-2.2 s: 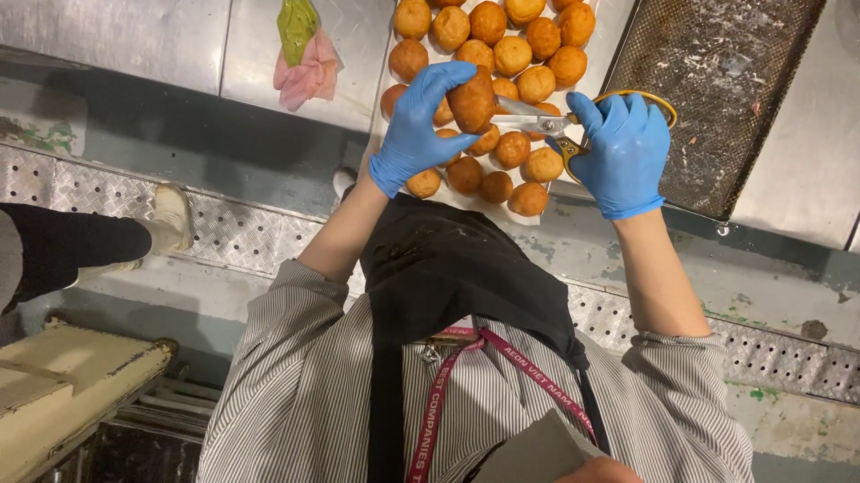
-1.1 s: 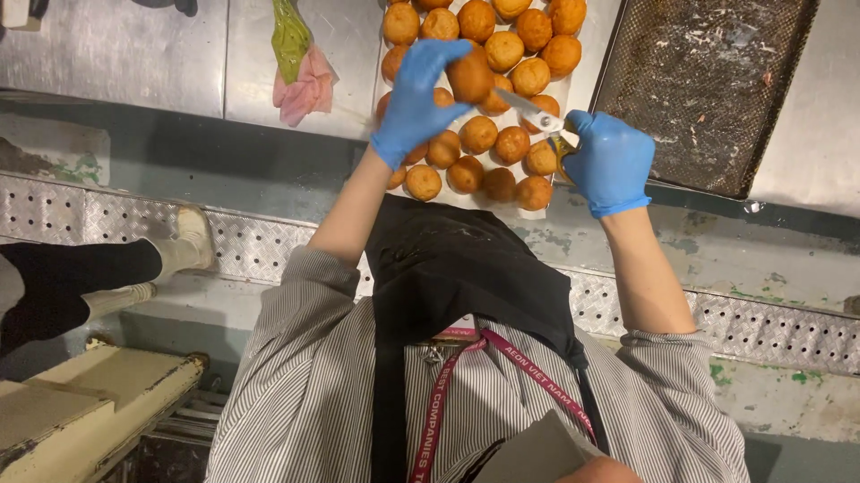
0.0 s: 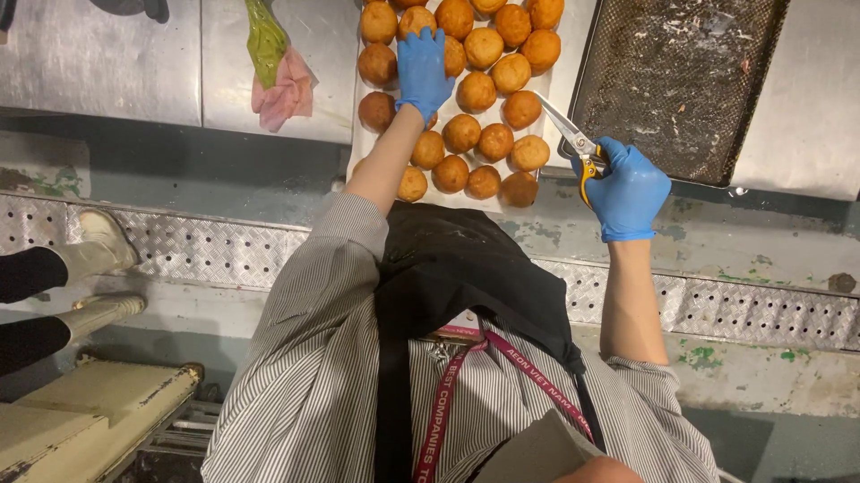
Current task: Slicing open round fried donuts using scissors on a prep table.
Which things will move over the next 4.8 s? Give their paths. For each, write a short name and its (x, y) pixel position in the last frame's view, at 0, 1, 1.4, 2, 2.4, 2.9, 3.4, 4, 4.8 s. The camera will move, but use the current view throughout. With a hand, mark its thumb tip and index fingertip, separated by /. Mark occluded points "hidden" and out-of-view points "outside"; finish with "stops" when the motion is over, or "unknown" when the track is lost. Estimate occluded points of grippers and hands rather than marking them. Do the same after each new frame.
yellow-handled scissors: (582, 145) (513, 120) (584, 129) (640, 109) (637, 95) (574, 129) (593, 90) (612, 97) (582, 131)
round golden fried donut: (449, 56) (410, 120) (465, 65) (430, 136) stops
round golden fried donut: (476, 91) (476, 91) (476, 91) (512, 69) (609, 126) (588, 240) (477, 138) (464, 184) (464, 184)
round brown fried donut: (521, 109) (521, 109) (521, 109) (521, 109) (521, 109) (521, 109) (521, 109) (501, 111) (509, 141)
left hand: (450, 73)/(437, 30) (447, 125)/(440, 82) (475, 95)/(472, 54) (486, 89)/(483, 70) (543, 131)/(511, 93) (523, 171)/(500, 140) (469, 118)/(452, 95) (506, 126)/(482, 101) (516, 160)/(499, 132)
right hand: (582, 156)/(600, 142) (541, 115)/(541, 113) (578, 143)/(596, 122) (647, 119)/(658, 104) (658, 104)/(660, 71) (605, 126)/(595, 115) (602, 97)/(605, 81) (622, 102)/(632, 74) (599, 131)/(591, 119)

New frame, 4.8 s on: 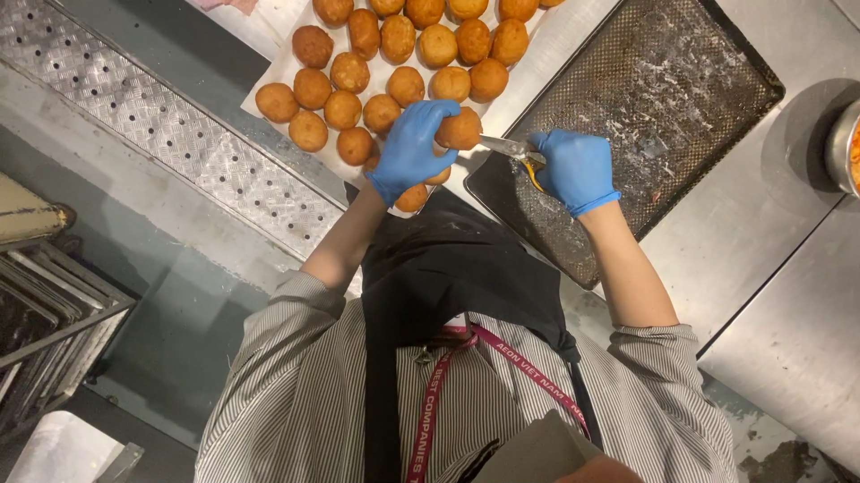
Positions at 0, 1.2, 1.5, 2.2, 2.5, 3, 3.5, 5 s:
yellow-handled scissors: (520, 152) (535, 135) (510, 138) (580, 152) (565, 150) (541, 136) (588, 143) (526, 125)
round brown fried donut: (458, 127) hidden hidden hidden hidden hidden hidden (440, 144)
round golden fried donut: (450, 85) (467, 116) (462, 126) hidden hidden hidden hidden hidden
round brown fried donut: (488, 79) (488, 79) (488, 79) (481, 89) (484, 99) (488, 110) (487, 103) (480, 90)
pale golden fried donut: (435, 46) (435, 46) (435, 46) (435, 46) (435, 46) (435, 46) (435, 46) (430, 94)
left hand: (457, 147)/(455, 110) (472, 132)/(470, 87) (465, 135)/(471, 101) (463, 94)/(482, 65) (477, 115)/(489, 82) (487, 135)/(500, 94) (486, 111)/(490, 83) (432, 121)/(428, 71)
right hand: (533, 159)/(531, 144) (544, 146)/(556, 116) (540, 148)/(531, 119) (575, 165)/(596, 150) (584, 168)/(588, 140) (567, 148)/(563, 130) (590, 155)/(604, 142) (556, 136)/(549, 101)

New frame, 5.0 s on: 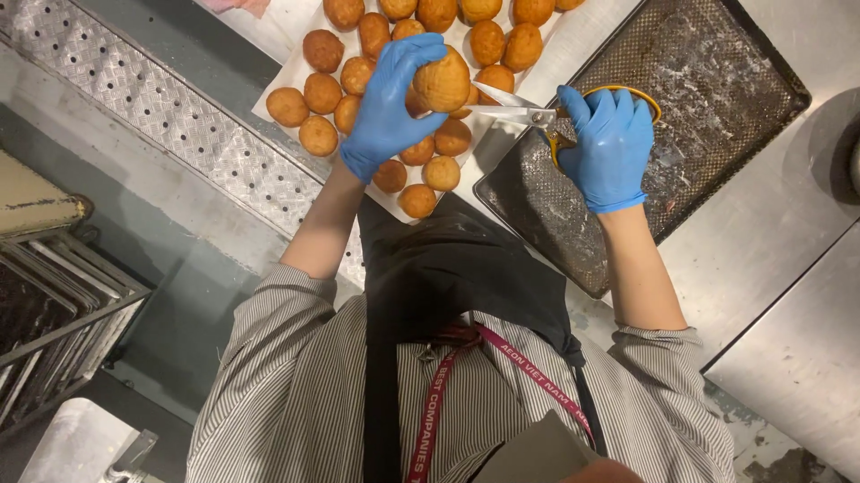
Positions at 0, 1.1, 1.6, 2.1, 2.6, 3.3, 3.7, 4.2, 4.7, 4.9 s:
yellow-handled scissors: (540, 117) (562, 131) (569, 123) (525, 108) (559, 114) (584, 144) (572, 100) (533, 93) (517, 105) (547, 96)
pale golden fried donut: (442, 81) (443, 61) (457, 62) stops
round brown fried donut: (435, 12) (435, 12) (455, 9) (455, 80) (460, 28) (443, 10) stops
round golden fried donut: outside outside outside outside outside outside outside (423, 59) (455, 83) (419, 18)
left hand: (444, 109)/(442, 57) (441, 80)/(448, 44) (450, 38)/outside (452, 108)/(456, 57) (455, 52)/(460, 10) outside (429, 3)/outside (438, 94)/(427, 28) (461, 107)/(460, 50) (424, 38)/outside
right hand: (571, 130)/(565, 93) (558, 140)/(575, 128) (575, 130)/(596, 108) (557, 133)/(545, 85) (561, 129)/(572, 117) (581, 149)/(598, 135) (576, 108)/(590, 88) (566, 110)/(553, 60) (521, 113)/(534, 91) (546, 110)/(555, 90)

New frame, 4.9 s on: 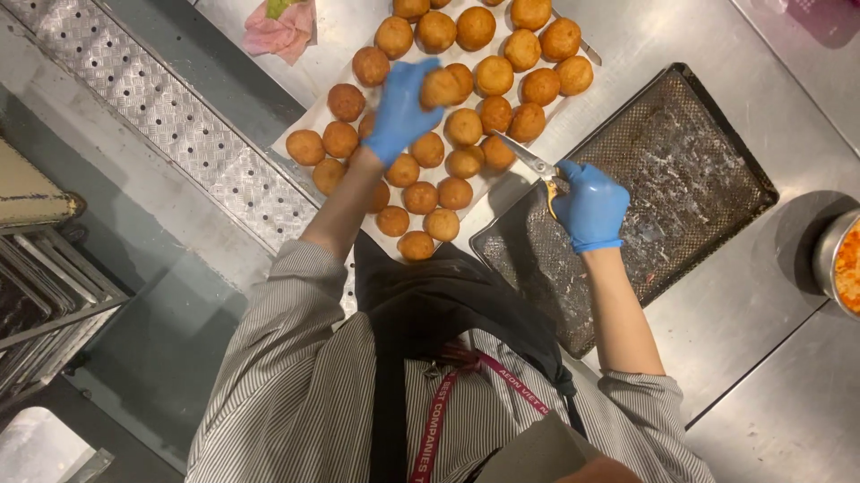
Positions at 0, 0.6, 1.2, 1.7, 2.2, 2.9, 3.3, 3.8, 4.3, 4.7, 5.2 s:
yellow-handled scissors: (547, 172) (553, 172) (534, 163) (512, 170) (574, 161) (549, 152) (519, 170) (536, 168) (566, 157) (560, 158) (555, 149)
round golden fried donut: (439, 89) (422, 68) stops
round golden fried donut: (394, 36) (403, 29) (429, 136) (448, 150) (415, 44) (400, 46) (385, 47) stops
dark brown fried donut: (410, 5) (410, 5) (410, 5) (410, 5) (410, 5) (440, 84) (438, 151) (431, 110) (430, 19) (424, 14) (408, 2)
round golden fried donut: (434, 31) (434, 31) (434, 31) (434, 31) (434, 31) (434, 31) (434, 31) (434, 31) (434, 31) (444, 51) (469, 84)
left hand: (440, 105)/(436, 65) (402, 56)/(389, 28) (447, 156)/(430, 104) (462, 164)/(455, 121) (419, 53)/(407, 22) (453, 115)/(436, 58) (452, 158)/(437, 125) (441, 122)/(431, 85) (422, 33)/outside (436, 75)/(441, 50) (469, 119)/(470, 71)
right hand: (544, 183)/(554, 167) (557, 176)/(568, 162) (553, 173)/(551, 140) (528, 177)/(526, 160) (577, 167)/(589, 154) (554, 164)/(573, 135) (548, 186)/(542, 143) (530, 180)/(545, 162) (555, 164)/(579, 149) (552, 164)/(576, 147) (554, 163)/(577, 134)

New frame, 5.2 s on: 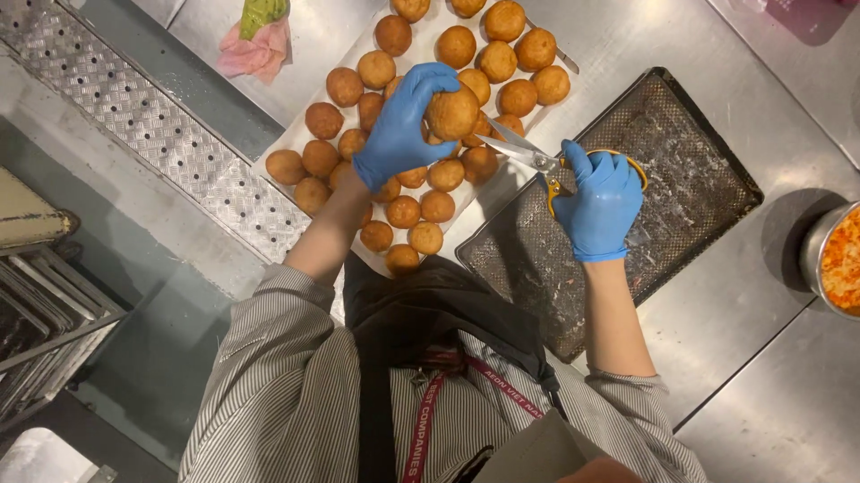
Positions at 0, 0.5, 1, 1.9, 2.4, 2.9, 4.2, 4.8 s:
yellow-handled scissors: (544, 162) (516, 179) (568, 178) (552, 155) (491, 188) (549, 192) (500, 163) (549, 151)
round golden fried donut: (451, 111) (451, 169) (428, 47) (409, 61) stops
round golden fried donut: (456, 46) (456, 46) (456, 46) (457, 105) (431, 166) (451, 16) (442, 35) (442, 35)
round golden fried donut: (410, 4) (410, 4) (410, 4) (410, 4) (410, 4) (410, 4) (411, 143) (415, 4)
left hand: (456, 136)/(453, 89) (455, 173)/(462, 139) (433, 56)/(427, 29) (454, 130)/(452, 82) (435, 186)/(432, 150) (452, 32)/(448, 1) (428, 164)/(421, 113) (423, 29)/outside
right hand: (544, 175)/(566, 147) (539, 187)/(532, 162) (565, 185)/(582, 171) (571, 171)/(579, 141) (520, 203)/(512, 177) (549, 204)/(566, 189) (534, 179)/(521, 143) (553, 163)/(562, 145)

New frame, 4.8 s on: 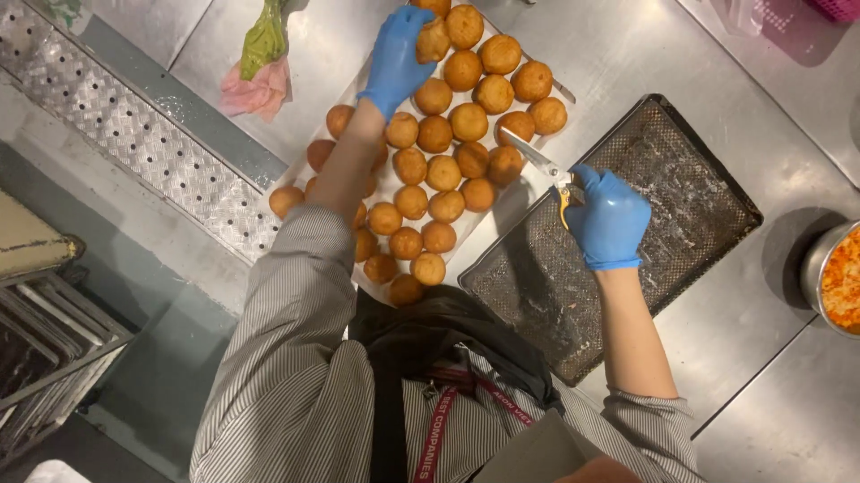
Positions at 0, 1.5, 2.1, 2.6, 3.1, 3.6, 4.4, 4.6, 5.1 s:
yellow-handled scissors: (559, 177) (521, 197) (556, 185) (579, 184) (578, 182) (522, 209) (585, 209) (582, 202) (585, 182)
round golden fried donut: (430, 38) (411, 45) stops
round brown fried donut: (433, 4) (443, 175) outside outside stops
round golden fried donut: (464, 26) (464, 26) (464, 26) outside (479, 117) (428, 223) (458, 18) (437, 14) (437, 14)
round golden fried donut: (500, 54) (500, 54) (500, 54) (500, 54) (500, 54) (500, 54) (500, 54) (496, 48) (488, 103)
left hand: (436, 60)/(435, 23) (444, 198)/(444, 156) outside (480, 25)/outside (471, 144)/(472, 92) (442, 204)/(450, 162) (458, 27)/outside (498, 47)/(479, 10) (482, 136)/(477, 77)
right hand: (563, 189)/(572, 172) (548, 206)/(546, 192) (557, 193)/(574, 180) (570, 193)/(591, 176) (590, 194)/(606, 170) (567, 226)/(547, 190) (584, 221)/(600, 207) (579, 211)/(599, 200) (588, 196)/(613, 170)

